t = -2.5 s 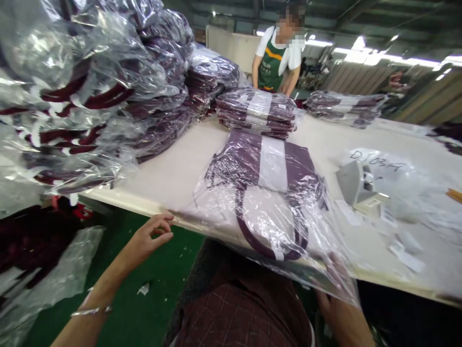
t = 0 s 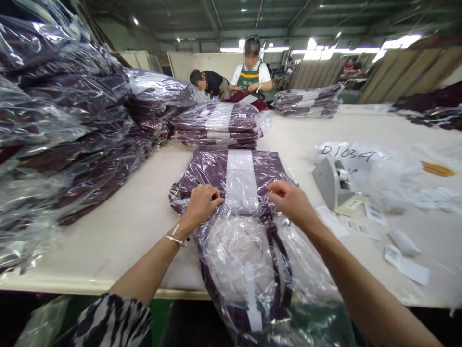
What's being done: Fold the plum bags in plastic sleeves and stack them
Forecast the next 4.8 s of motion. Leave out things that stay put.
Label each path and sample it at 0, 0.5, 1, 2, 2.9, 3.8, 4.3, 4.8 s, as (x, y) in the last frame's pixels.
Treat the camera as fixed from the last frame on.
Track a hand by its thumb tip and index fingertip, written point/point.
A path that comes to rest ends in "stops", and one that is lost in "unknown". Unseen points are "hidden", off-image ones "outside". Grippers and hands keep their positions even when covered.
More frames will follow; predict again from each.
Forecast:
plum bag in clear plastic sleeve: (238, 198) (235, 197) (235, 196) (236, 198) (232, 193) (239, 196) (224, 202) (225, 231)
left hand: (222, 199)/(219, 200) (223, 197)/(218, 199) (223, 196)/(218, 198) (223, 198)/(220, 199) (222, 200)/(219, 200) (191, 189)/(179, 177) (184, 220)/(185, 209) outside
right hand: (275, 196)/(272, 191) (353, 186)/(358, 190) (366, 181)/(376, 177) unknown

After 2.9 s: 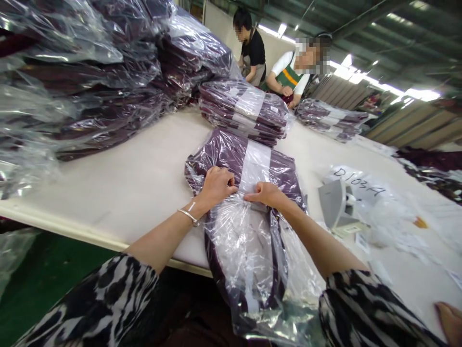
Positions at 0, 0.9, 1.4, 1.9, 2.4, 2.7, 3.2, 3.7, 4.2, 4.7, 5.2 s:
plum bag in clear plastic sleeve: (249, 185) (252, 190) (250, 192) (256, 223) (266, 241) (272, 249) (265, 233) (248, 223) (231, 188) (228, 185) (234, 189)
left hand: (235, 188)/(231, 187) (205, 167)/(193, 150) (206, 198)/(210, 187) outside outside outside/(267, 337) (261, 275)/(262, 273) (229, 274)/(235, 266) (181, 255)/(192, 254) (181, 281)/(175, 279) (164, 257)/(156, 269)
right hand: (246, 198)/(260, 198) (290, 202)/(295, 202) (304, 272)/(306, 249) outside outside outside outside (266, 310)/(260, 320) (211, 194)/(209, 195) (205, 207)/(201, 206) (212, 192)/(212, 193)

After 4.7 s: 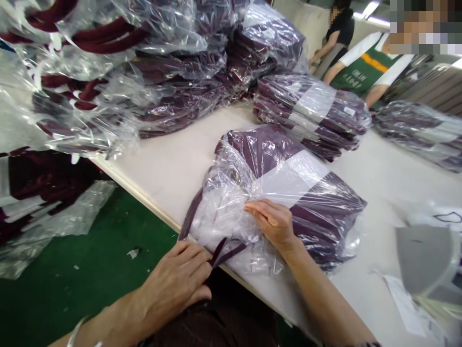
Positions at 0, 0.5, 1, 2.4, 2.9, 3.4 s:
plum bag in clear plastic sleeve: (282, 193) (285, 198) (291, 195) hidden hidden (267, 188)
left hand: (214, 274)/(208, 268) (202, 243)/(193, 251) (221, 235)/(227, 224) unknown
right hand: (248, 208)/(244, 206) (256, 193)/(254, 193) (254, 190)/(257, 185) outside outside unknown

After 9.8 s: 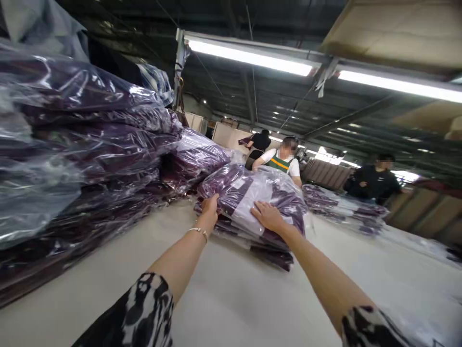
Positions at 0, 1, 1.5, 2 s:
left hand: (218, 194)/(215, 195) (216, 187)/(215, 195) (237, 178)/(235, 182) (253, 172)/(254, 170)

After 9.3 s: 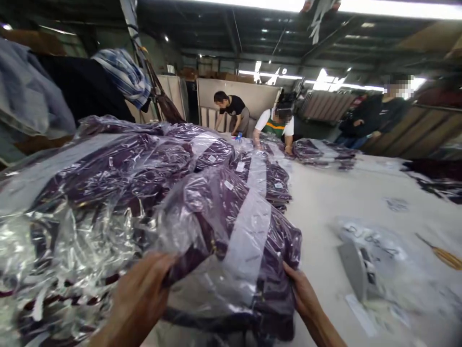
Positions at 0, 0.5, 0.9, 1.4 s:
plum bag in clear plastic sleeve: (235, 241) (278, 286) (279, 277) (280, 274)
right hand: (280, 263)/(276, 260) (324, 323)/(328, 323) (322, 304)/(326, 301) (326, 285)/(328, 278)

